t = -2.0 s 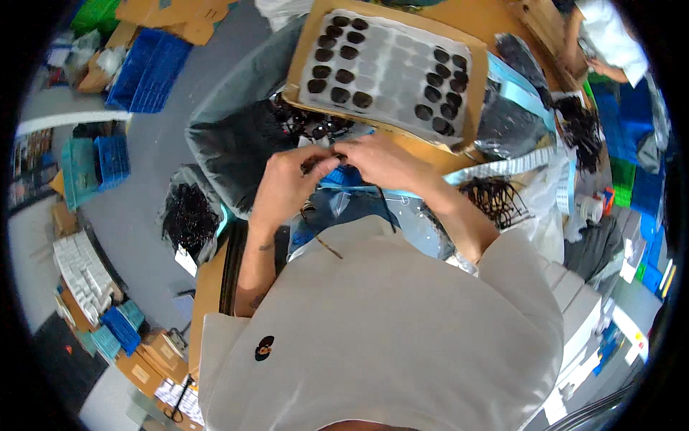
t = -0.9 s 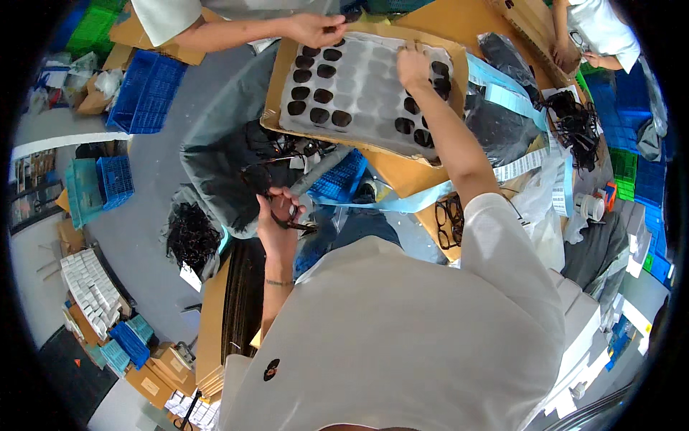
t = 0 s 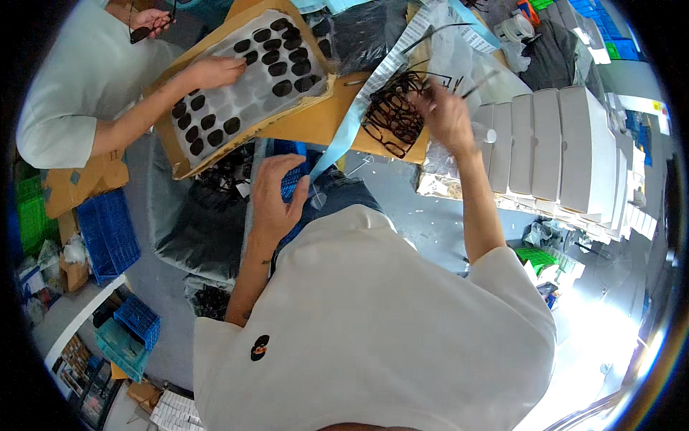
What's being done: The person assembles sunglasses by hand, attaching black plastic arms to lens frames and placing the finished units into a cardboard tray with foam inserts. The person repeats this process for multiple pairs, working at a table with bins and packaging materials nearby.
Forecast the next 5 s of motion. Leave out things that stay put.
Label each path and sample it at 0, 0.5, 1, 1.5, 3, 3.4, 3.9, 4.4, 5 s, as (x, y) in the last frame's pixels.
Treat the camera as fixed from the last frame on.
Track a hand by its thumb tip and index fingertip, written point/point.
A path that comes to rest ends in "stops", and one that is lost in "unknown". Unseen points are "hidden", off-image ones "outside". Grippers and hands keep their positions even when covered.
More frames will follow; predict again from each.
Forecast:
dark tortoiseshell sunglasses frame: hidden hidden hidden hidden (255, 258) (262, 164) (218, 168) (227, 223) (243, 170)
dark tinted lens: hidden hidden hidden hidden hidden hidden (279, 146) (222, 80) (214, 77)
left hand: (307, 178)/(303, 165) (232, 211)/(230, 208) (259, 174)/(255, 170) (261, 154)/(255, 152) (208, 242)/(217, 237) (266, 174)/(273, 163) (216, 164)/(229, 152) (219, 221)/(228, 214) (218, 165)/(226, 164)
right hand: (408, 100)/(421, 93) (435, 65)/(441, 69) (333, 206)/(328, 195) (351, 185)/(350, 173) (257, 257)/(251, 262) (264, 180)/(256, 168) (286, 159)/(267, 144) (223, 79)/(223, 72) (262, 165)/(249, 162)

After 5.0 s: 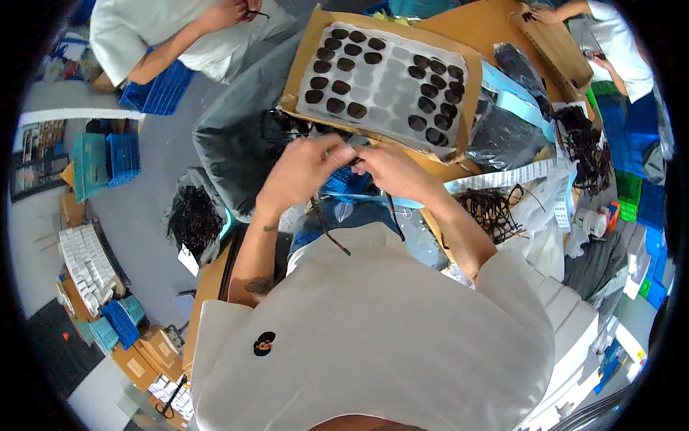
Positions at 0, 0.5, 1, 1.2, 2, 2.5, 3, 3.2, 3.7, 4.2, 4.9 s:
dark tortoiseshell sunglasses frame: (347, 162) (368, 130) (286, 167) (298, 174) (542, 206) (513, 203) hidden hidden hidden hidden hidden
dark tortoiseshell sunglasses frame: hidden hidden hidden hidden hidden hidden hidden hidden (296, 161) (374, 156) (312, 150)
dark tinted lens: hidden hidden (414, 71) (408, 84) stops
left hand: (339, 145)/(340, 146) (368, 141)/(373, 130) (269, 158)/(289, 165) (288, 169)/(301, 174) (359, 206)/(362, 193) (289, 167)/(291, 164) (329, 131)/(329, 128) (308, 129)/(307, 127) (259, 188)/(267, 191) (314, 168)/(332, 171) (314, 149)/(330, 144)
right hand: (361, 170)/(352, 157) (367, 145)/(371, 126) (413, 79)/(415, 80) (406, 88)/(411, 86) (527, 202)/(534, 210) (510, 214)/(514, 212) (437, 243)/(438, 238) (427, 233)/(428, 228) (332, 187)/(335, 173) (361, 176)/(358, 175) (346, 182)/(341, 159)

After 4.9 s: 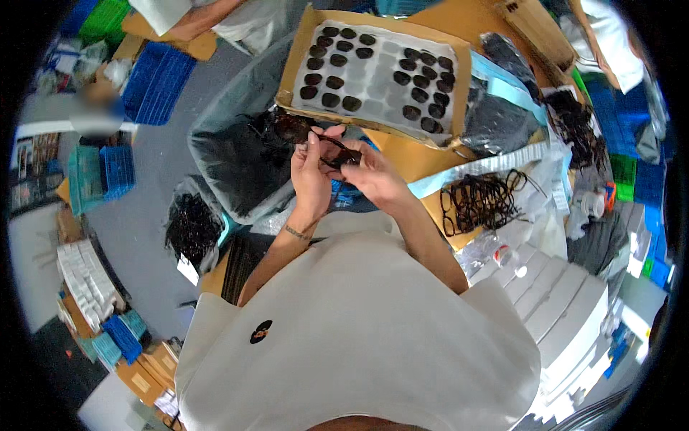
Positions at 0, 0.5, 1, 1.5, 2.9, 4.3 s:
dark tortoiseshell sunglasses frame: (312, 138) (273, 173) (291, 180) (330, 177) (273, 142) (516, 183)
dark tinted lens: (350, 157) (382, 78) (369, 98) (358, 103) stops
left hand: (314, 138)/(329, 132) (267, 169)/(277, 165) (286, 175)/(297, 172) (336, 180)/(325, 175) (267, 139)/(285, 139) (311, 162)/(311, 152)
right hand: (348, 167)/(342, 146) (375, 74)/(377, 78) (369, 97)/(371, 90) (352, 152)/(349, 131) (390, 99)/(388, 95) (520, 187)/(526, 185)

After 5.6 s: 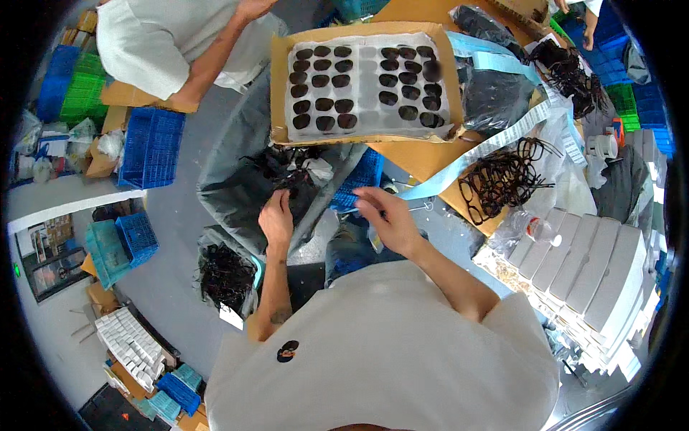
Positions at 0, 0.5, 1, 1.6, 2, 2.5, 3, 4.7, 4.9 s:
dark tortoiseshell sunglasses frame: (293, 180) (337, 187) (369, 170) (299, 187) (312, 211) (391, 179) (414, 184) (300, 212) (384, 212)
dark tinted lens: hidden (350, 204) (368, 165) (388, 124) (399, 104) hidden hidden hidden hidden
dark tinted lens: hidden (323, 170) (362, 158) (282, 172) (299, 192) hidden hidden (366, 101) (367, 101)
left hand: (287, 193)/(287, 193) (300, 230)/(289, 206) (376, 187)/(371, 173) (294, 189)/(296, 179) (309, 208)/(303, 192) (366, 175)/(383, 162) (421, 190)/(426, 170) (291, 212)/(307, 215) (375, 228)/(377, 220)
right hand: (363, 206)/(361, 191) (344, 204)/(337, 202) (364, 190)/(353, 176) (385, 131)/(384, 124) (393, 116)/(397, 105) (411, 202)/(400, 185) (415, 192)/(409, 175) (359, 102)/(365, 95) (386, 233)/(368, 187)

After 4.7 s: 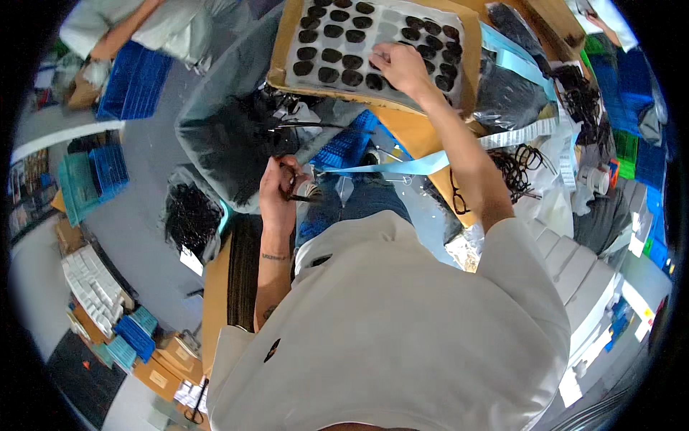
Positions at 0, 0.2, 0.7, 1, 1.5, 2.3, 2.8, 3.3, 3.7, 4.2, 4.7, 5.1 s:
dark tortoiseshell sunglasses frame: (284, 162) (377, 179) (537, 162) (532, 162) hidden hidden hidden hidden hidden hidden hidden hidden
dark tortoiseshell sunglasses frame: hidden hidden hidden hidden hidden (256, 158) (331, 217) (310, 148) (366, 184) (354, 139) (308, 137) (284, 152)
dark tinted lens: hidden hidden hidden hidden hidden hidden hidden hidden hidden hidden (426, 70) (379, 47)
left hand: (274, 160)/(291, 165) (363, 194)/(368, 186) (453, 202)/(462, 188) (385, 182)/(388, 174) (293, 140)/(281, 126) (249, 177)/(248, 186) (311, 227)/(310, 228) (293, 125)/(305, 129) (402, 145)/(390, 119) (365, 139)/(370, 129) (306, 131)/(310, 130) (292, 161)/(287, 158)
right hand: (371, 60)/(378, 54) (375, 201)/(367, 149) (533, 155)/(533, 164) (527, 163)/(533, 164) (396, 219)/(394, 209) (362, 180)/(360, 166) (347, 222)/(323, 212) (380, 185)/(379, 128) (357, 182)/(345, 176) (364, 147)/(356, 137) (401, 74)/(410, 52) (380, 53)/(384, 35)

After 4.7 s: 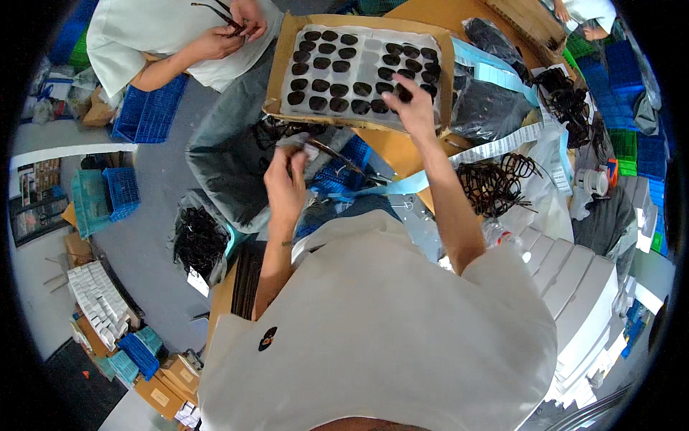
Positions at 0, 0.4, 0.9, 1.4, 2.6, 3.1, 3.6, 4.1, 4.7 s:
dark tortoiseshell sunglasses frame: (296, 157) (277, 172) (338, 154) (363, 148) (306, 173) (283, 179) (277, 181) (310, 177) (541, 182)
dark tinted lens: (403, 93) (365, 77) (364, 72) (364, 72) (364, 72) hidden hidden hidden hidden
dark tinted lens: hidden hidden hidden hidden (405, 59) (320, 77) (316, 74) (325, 59) hidden
left hand: (294, 152)/(298, 151) (284, 180)/(279, 177) (325, 157)/(325, 140) (372, 162)/(377, 152) (311, 168)/(324, 177) (297, 182)/(311, 188) (289, 185)/(301, 190) (311, 181)/(308, 183) (502, 180)/(509, 181)
right hand: (381, 99)/(390, 78) (367, 82)/(370, 65) (345, 160)/(338, 147) (362, 162)/(357, 151) (398, 64)/(398, 56) (320, 72)/(322, 75) (325, 73)/(322, 71) (293, 140)/(296, 118) (545, 200)/(563, 182)

